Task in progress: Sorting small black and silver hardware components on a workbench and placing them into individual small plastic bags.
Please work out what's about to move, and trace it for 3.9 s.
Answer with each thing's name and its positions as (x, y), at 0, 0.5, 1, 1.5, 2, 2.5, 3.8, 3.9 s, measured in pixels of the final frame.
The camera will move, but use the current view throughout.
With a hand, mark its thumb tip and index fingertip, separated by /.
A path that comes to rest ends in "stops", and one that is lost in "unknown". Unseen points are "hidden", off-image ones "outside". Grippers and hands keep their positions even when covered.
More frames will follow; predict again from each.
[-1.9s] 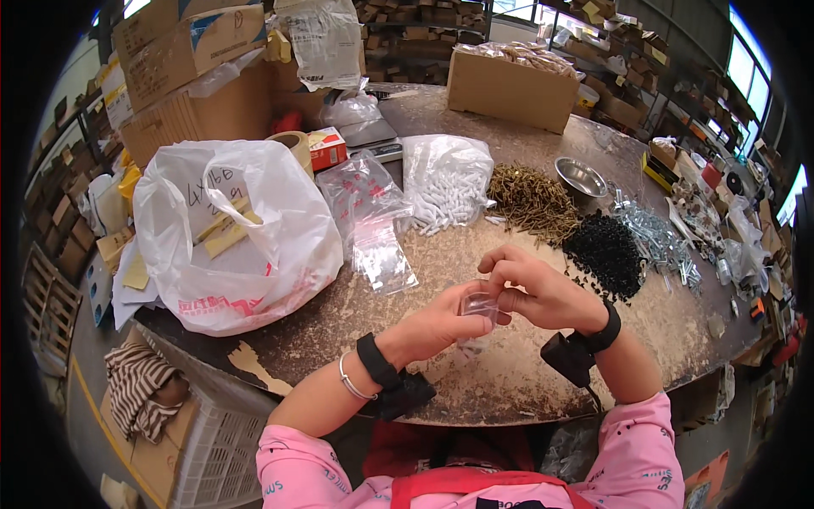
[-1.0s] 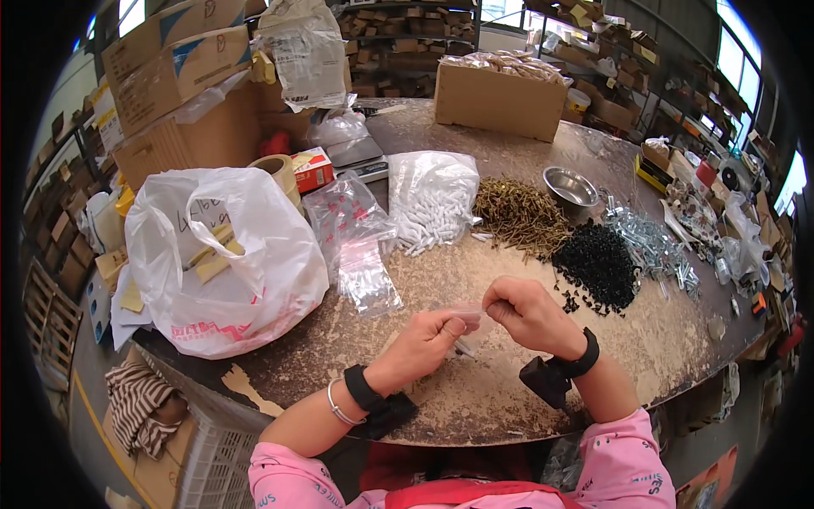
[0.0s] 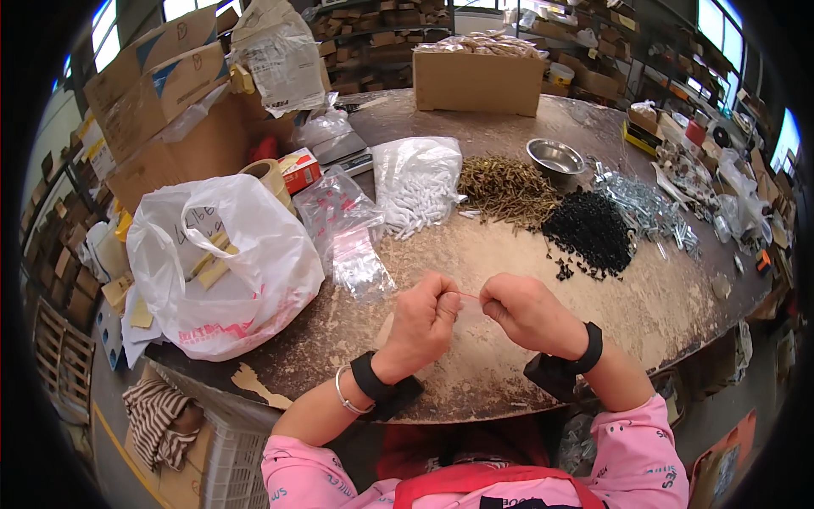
small clear zip bag: (466, 312) (576, 378) (579, 386) hidden hidden hidden hidden hidden
small clear zip bag: hidden hidden hidden (397, 304) (412, 302) (412, 256) (394, 269) (393, 266)
left hand: (454, 293)/(454, 298) (540, 349)/(548, 323) (520, 334)/(513, 327) (398, 349)/(386, 335) (396, 276)/(393, 273) (406, 270)/(401, 270) (421, 289)/(412, 256) (420, 285)/(410, 253)
right hand: (486, 307)/(489, 302) (572, 365)/(572, 360) (599, 373)/(603, 369) (654, 405)/(653, 397) (508, 338)/(499, 320) (429, 251)/(427, 246) (417, 250)/(410, 244) (423, 230)/(417, 223)

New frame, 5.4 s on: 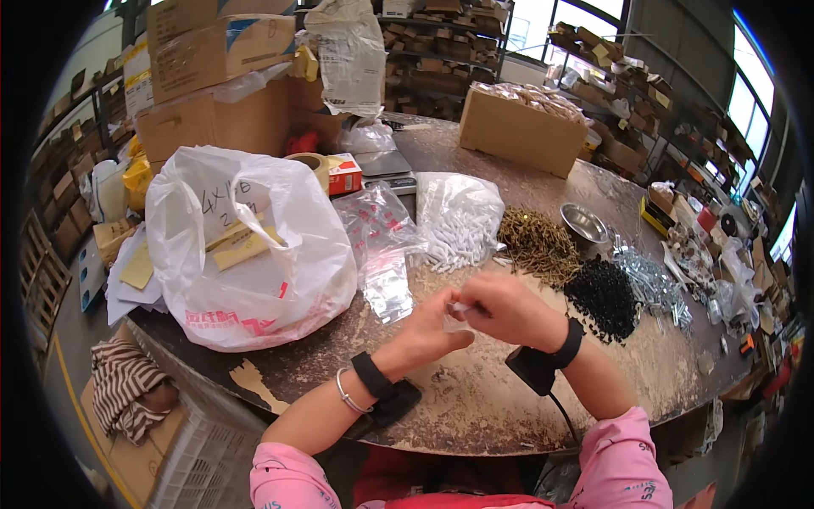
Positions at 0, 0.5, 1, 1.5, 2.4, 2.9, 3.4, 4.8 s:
small clear zip bag: (455, 318) (465, 325) (463, 325) (463, 328) (468, 340) (474, 348) (462, 338) (474, 347)
brass screws: hidden hidden (515, 262) (491, 295) hidden hidden hidden hidden
left hand: (473, 335)/(470, 304) (479, 345)/(479, 301) (475, 347)/(474, 304) (480, 346)/(477, 307) (486, 363)/(487, 325) (495, 360)/(498, 328) (478, 364)/(477, 331) (487, 366)/(484, 336)
right hand: (472, 306)/(472, 302) (538, 272)/(534, 267) (520, 260)/(520, 259) (498, 286)/(497, 277) (580, 314)/(578, 313) (495, 334)/(489, 327) (643, 329)/(644, 323) (678, 323)/(675, 320)

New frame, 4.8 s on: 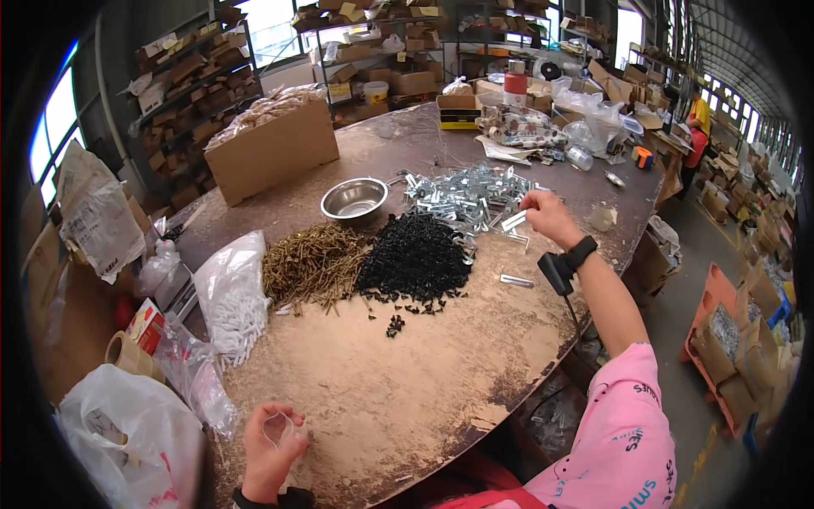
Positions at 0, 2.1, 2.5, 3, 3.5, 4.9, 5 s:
small clear zip bag: (280, 430) (300, 418) (300, 418) (283, 414) (280, 413) (291, 432) (292, 428)
silver L-shaped brackets: (514, 221) (292, 393) (292, 392) (284, 393) (277, 402) (304, 453) (305, 449)
left hand: (303, 439)/(285, 412) (320, 428)/(299, 398) (319, 425)/(298, 396) (299, 412)/(283, 394) (289, 410)/(274, 398) (298, 428)/(294, 388) (293, 424)/(304, 391)
right hand: (528, 213)/(524, 211) (284, 364)/(275, 364) (280, 366)/(285, 362) (293, 376)/(286, 376) (296, 390)/(284, 386) (297, 406)/(285, 404) (299, 398)/(288, 396)

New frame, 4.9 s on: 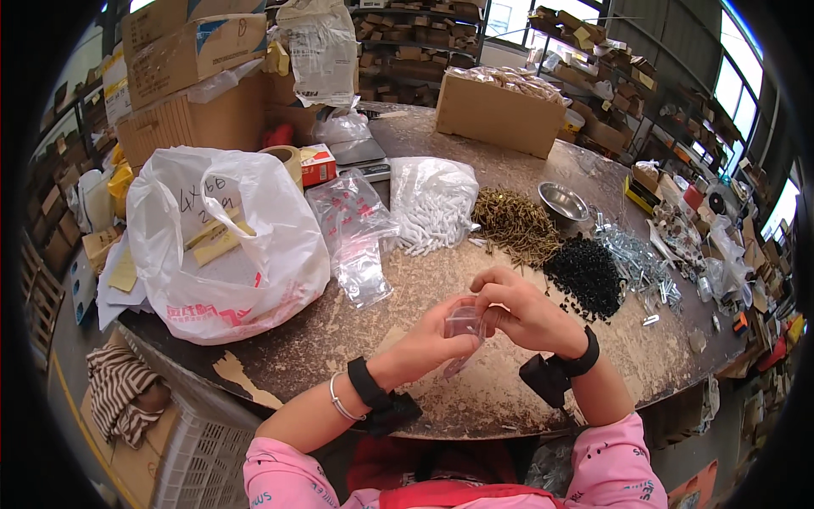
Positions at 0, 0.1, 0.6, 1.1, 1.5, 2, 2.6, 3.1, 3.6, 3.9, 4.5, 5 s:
small clear zip bag: hidden hidden hidden hidden hidden hidden (389, 309) (381, 297) (482, 308) (462, 299) (449, 299) (441, 287)
left hand: (483, 336)/(488, 304) (484, 329)/(497, 310) (468, 315)/(482, 329) (474, 322)/(482, 339) (462, 304)/(467, 308) (469, 317)/(467, 325) (375, 379)/(388, 337) (378, 297)/(375, 293) (477, 326)/(482, 294) (452, 304)/(454, 298) (449, 299)/(445, 301) (436, 298)/(436, 299)
right hand: (488, 318)/(482, 310) (491, 313)/(487, 306) (473, 313)/(473, 309) (463, 308)/(465, 305) (473, 308)/(476, 308) (477, 324)/(480, 321) (618, 460)/(620, 457) (609, 450)/(611, 442) (510, 323)/(507, 314) (474, 301)/(477, 298) (452, 303)/(447, 302) (459, 303)/(452, 300)

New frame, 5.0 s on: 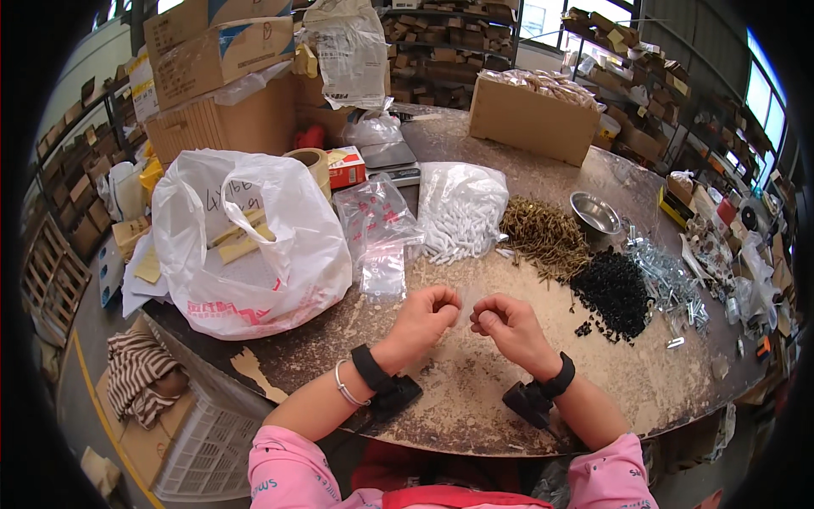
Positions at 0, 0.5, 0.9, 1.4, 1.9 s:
small clear zip bag: (464, 298) (468, 287) (472, 290) (469, 291) (443, 327)
left hand: (458, 309)/(458, 309) (472, 320)/(467, 313) (462, 311)/(456, 313) (453, 316)/(446, 310) (459, 348)/(457, 309)
right hand: (481, 315)/(474, 312) (469, 318)/(468, 318) (481, 311)/(483, 316) (485, 336)/(480, 330) (475, 271)/(466, 263)

